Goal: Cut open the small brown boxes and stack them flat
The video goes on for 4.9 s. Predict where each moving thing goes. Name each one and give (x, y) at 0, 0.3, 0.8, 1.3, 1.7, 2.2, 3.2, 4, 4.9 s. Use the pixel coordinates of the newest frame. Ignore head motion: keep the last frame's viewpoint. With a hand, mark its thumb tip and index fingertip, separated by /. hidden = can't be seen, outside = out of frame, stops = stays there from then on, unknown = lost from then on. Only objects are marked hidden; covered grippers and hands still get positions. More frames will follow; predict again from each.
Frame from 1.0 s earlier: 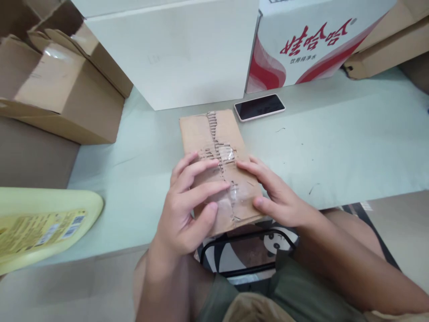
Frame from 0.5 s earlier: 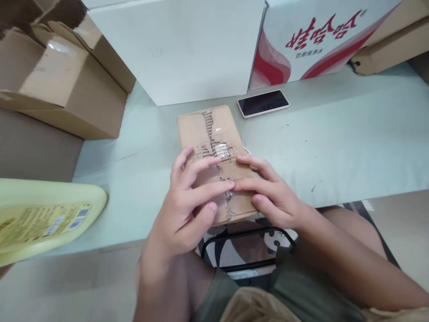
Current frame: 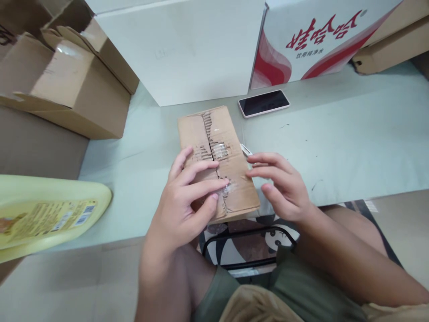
small brown box with torn tape seam: (217, 163) (217, 163) (216, 162) (221, 158) (221, 156) (223, 156) stops
white utility knife: (247, 152) (254, 161) (255, 160) (271, 133) (341, 152) (335, 207) hidden (332, 198) (333, 202)
left hand: (211, 190)/(228, 185) (215, 194)/(229, 185) (252, 231)/(233, 187) (252, 225)/(239, 180) (254, 225)/(239, 178) (253, 220)/(243, 183) (251, 219)/(246, 184) (254, 220)/(245, 188) (250, 220)/(245, 185)
right hand: (258, 183)/(244, 176) (252, 169)/(248, 158) (262, 170)/(255, 155) (278, 155)/(269, 142) (336, 208)/(330, 152) (296, 212)/(284, 209) unknown

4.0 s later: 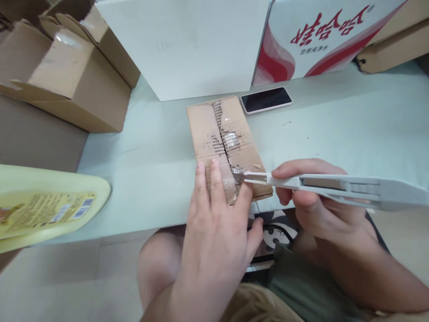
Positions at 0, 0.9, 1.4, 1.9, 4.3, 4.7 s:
small brown box with torn tape seam: (227, 150) (226, 150) (224, 148) (206, 139) (222, 177) (209, 169)
white utility knife: (335, 186) (336, 190) (290, 133) (277, 147) hidden hidden
left hand: (254, 215)/(245, 183) (250, 215)/(245, 180) (239, 194)/(217, 146) (188, 168)/(171, 141) unknown
right hand: (296, 199)/(265, 184) (296, 204)/(265, 189) (281, 149)/(277, 134) (273, 158)/(266, 146) (287, 149)/(268, 147) (279, 141)/(271, 147)

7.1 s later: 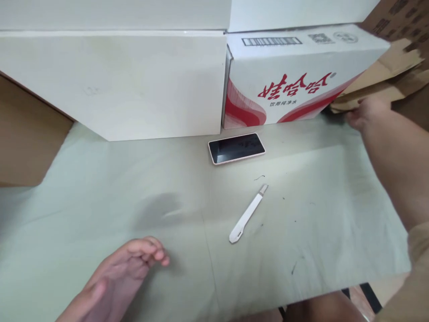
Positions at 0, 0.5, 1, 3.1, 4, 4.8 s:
small brown box with torn tape seam: (379, 76) (405, 53) hidden hidden hidden hidden
small brown box with tabbed flaps: hidden hidden hidden outside (181, 302) (178, 300)
flattened brown cardboard pile: (382, 94) (396, 72) hidden hidden hidden hidden
left hand: (92, 280)/(146, 253) (109, 271)/(154, 252) (114, 272)/(161, 256) outside/(21, 234) unknown
right hand: (360, 91)/(344, 95) (355, 96)/(357, 75) unknown

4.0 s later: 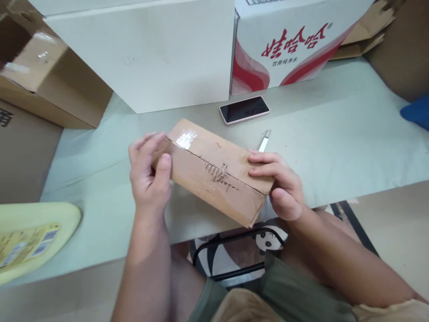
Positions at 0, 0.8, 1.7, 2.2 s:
small brown box with tabbed flaps: (216, 172) (214, 173) (214, 174) (196, 174)
right hand: (268, 194)/(248, 177) (262, 196)/(247, 177) (262, 189)/(245, 179) (265, 167)/(248, 152)

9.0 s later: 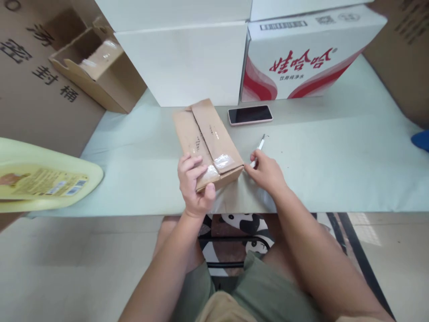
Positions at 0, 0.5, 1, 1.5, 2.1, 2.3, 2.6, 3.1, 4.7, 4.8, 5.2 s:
white utility knife: (257, 153) (298, 171) (268, 184) (266, 190) (273, 204) (325, 202) (262, 155) (261, 148) stops
small brown box with tabbed flaps: (208, 146) (207, 143) (208, 143) (208, 143) (209, 144) (208, 143) (205, 144) (210, 150) (195, 171) (194, 157) (218, 140)
left hand: (213, 183)/(209, 169) (215, 182)/(211, 169) (222, 179)/(208, 158) (221, 180)/(211, 166) (221, 180)/(210, 166) (222, 179)/(206, 162) (193, 170)/(172, 156) (172, 173)/(165, 167) (148, 156)/(158, 161) (146, 148)/(156, 150) (159, 140)/(166, 137)
right hand: (247, 163)/(251, 162) (284, 169)/(268, 167) (244, 184)/(246, 184) (247, 182)/(236, 183) (250, 189)/(240, 195) (288, 177)/(272, 175) (260, 162)/(260, 147) (250, 162)/(239, 157) (262, 149)/(270, 138) (264, 145)/(274, 133) (261, 152)/(260, 158)

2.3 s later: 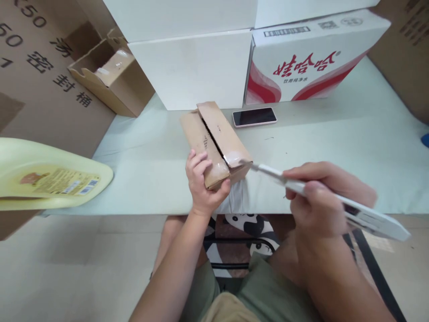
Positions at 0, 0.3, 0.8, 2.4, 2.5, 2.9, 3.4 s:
white utility knife: (332, 202) (267, 157) (266, 150) stops
small brown box with tabbed flaps: (215, 145) (212, 146) (216, 151) (202, 172) (201, 158) (224, 142) outside
left hand: (228, 179)/(213, 162) (201, 170)/(181, 157) (179, 173)/(173, 168) (158, 157)/(166, 162) (155, 149)/(165, 152) (168, 142)/(174, 139) (163, 145)/(167, 147)
right hand: (294, 176)/(279, 174) (265, 163)/(265, 149) (255, 163)/(244, 159) (268, 150)/(275, 140) (270, 146)/(279, 135) (266, 153)/(265, 159) (428, 159)/(426, 181)

